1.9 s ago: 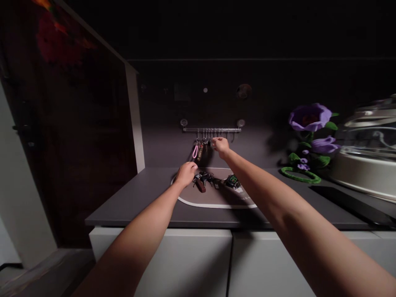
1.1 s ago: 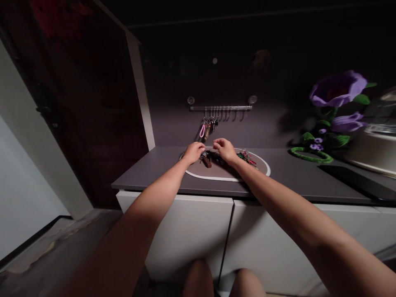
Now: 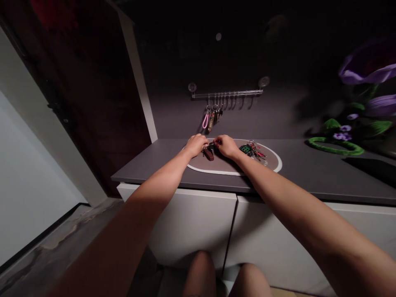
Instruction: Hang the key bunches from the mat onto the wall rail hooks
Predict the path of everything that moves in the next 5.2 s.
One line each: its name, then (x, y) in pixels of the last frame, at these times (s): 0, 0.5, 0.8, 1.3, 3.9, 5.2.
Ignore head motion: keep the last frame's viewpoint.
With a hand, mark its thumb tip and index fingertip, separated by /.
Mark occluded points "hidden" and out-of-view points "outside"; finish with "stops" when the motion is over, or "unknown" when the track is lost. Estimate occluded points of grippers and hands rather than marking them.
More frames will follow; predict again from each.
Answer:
small bunch of metal keys: (212, 145) (213, 145) (212, 145) (213, 145) hidden (224, 114)
left hand: (207, 145)/(208, 148) (206, 141)/(207, 144) (204, 138)/(206, 140) (204, 133)/(207, 136) (206, 133)/(207, 140) (205, 134)/(207, 140)

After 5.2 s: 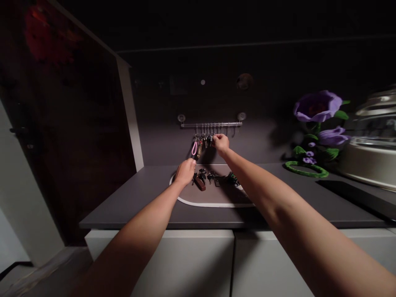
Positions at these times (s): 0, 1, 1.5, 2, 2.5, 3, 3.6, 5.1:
small bunch with black-headed key: hidden (203, 174) (203, 174) (202, 174) (202, 171) (206, 164) (211, 162) (217, 138)
left hand: (194, 161)/(196, 167) (200, 157)/(203, 158) (204, 166)/(206, 166) (203, 168)/(203, 169) (203, 163)/(203, 164) (203, 157)/(204, 157) (209, 156)/(209, 156) (205, 155)/(208, 157)
right hand: (213, 136)/(212, 136) (218, 149)/(217, 149) (216, 156)/(214, 156) (214, 161)/(212, 162) (212, 162)/(210, 164) (212, 161)/(209, 161) (210, 157)/(210, 159) (218, 130)/(216, 132)

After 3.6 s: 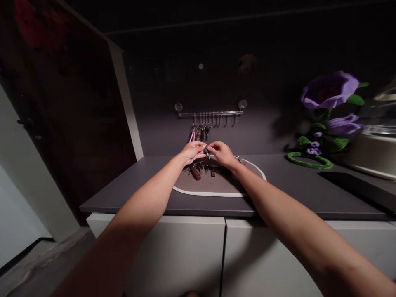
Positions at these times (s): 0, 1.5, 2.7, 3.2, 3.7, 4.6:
small bunch with black-headed key: (207, 152) (215, 127) hidden (212, 131) stops
left hand: (206, 146)/(206, 146) (203, 145)/(206, 147) (203, 145)/(205, 147) (204, 146)/(207, 148) (209, 156)/(211, 155) (208, 161)/(208, 164)
right hand: (208, 147)/(207, 149) (217, 119)/(216, 121) unknown

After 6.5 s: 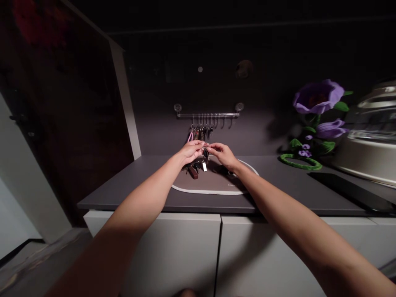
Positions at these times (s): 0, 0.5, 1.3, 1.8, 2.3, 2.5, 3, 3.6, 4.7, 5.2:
key bunch with brown leather fob: (193, 171) (193, 171) (193, 171) (193, 171) (193, 171) (193, 171) (193, 171) (193, 171) (194, 165) (198, 157)
key bunch with silver tag: (205, 157) (208, 151) (216, 133) stops
left hand: (205, 144)/(205, 143) (207, 142)/(207, 141) (204, 153)/(206, 155) (202, 152)/(204, 154) (201, 151)/(203, 153) (199, 150)/(201, 153) (197, 150)/(198, 152) (196, 160)/(196, 159) (197, 158)/(197, 160) (199, 149)/(200, 148)
right hand: (207, 149)/(206, 147) (211, 145)/(210, 145) (219, 122)/(220, 124) (218, 125)/(218, 125) (218, 127)/(217, 128) (217, 128)/(217, 128) (219, 132)/(222, 125) (210, 150)/(207, 145) (207, 159)/(203, 158) (206, 153)/(203, 149)

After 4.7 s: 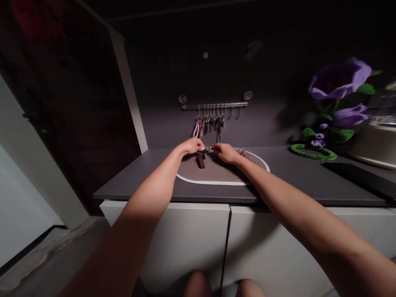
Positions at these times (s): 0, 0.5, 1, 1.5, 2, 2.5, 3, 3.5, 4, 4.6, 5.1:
key bunch with brown leather fob: (202, 157) (205, 149) (210, 144) (211, 144) (220, 141) (232, 127) (227, 126) stops
left hand: (204, 150)/(204, 152) (206, 141)/(207, 140) (208, 137)/(211, 135) (211, 137)/(211, 135) (216, 137)/(216, 136) (220, 144)/(221, 144) (217, 145)/(219, 147) (217, 144)/(218, 148) (216, 145)/(218, 149) (222, 144)/(223, 142) (236, 155)/(234, 155)
right hand: (214, 151)/(210, 150) (213, 145)/(210, 141) (214, 136)/(214, 136) (216, 134)/(216, 135) (224, 128)/(224, 131) (234, 111)/(235, 116) (231, 111)/(229, 114) (230, 115)/(229, 117) (230, 116)/(229, 118) (238, 120)/(236, 121) (247, 142)/(244, 141)

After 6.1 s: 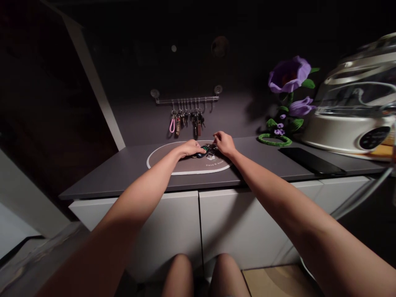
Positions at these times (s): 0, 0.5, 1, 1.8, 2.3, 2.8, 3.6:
key bunch with green and black charm: (207, 150) (204, 147) (197, 140) (198, 137) (199, 137) (206, 136) (210, 115)
left hand: (207, 153)/(200, 154) (200, 149)/(198, 145) (195, 133)/(194, 130) (193, 128)/(192, 124) (192, 127)/(191, 122) (199, 133)/(196, 129) (199, 133)/(198, 132)
right hand: (215, 136)/(212, 136) (213, 136)/(211, 136) (210, 136)/(208, 136) (204, 135)/(206, 136) (204, 133)/(206, 136) (212, 123)/(213, 127) (211, 100)/(212, 106)

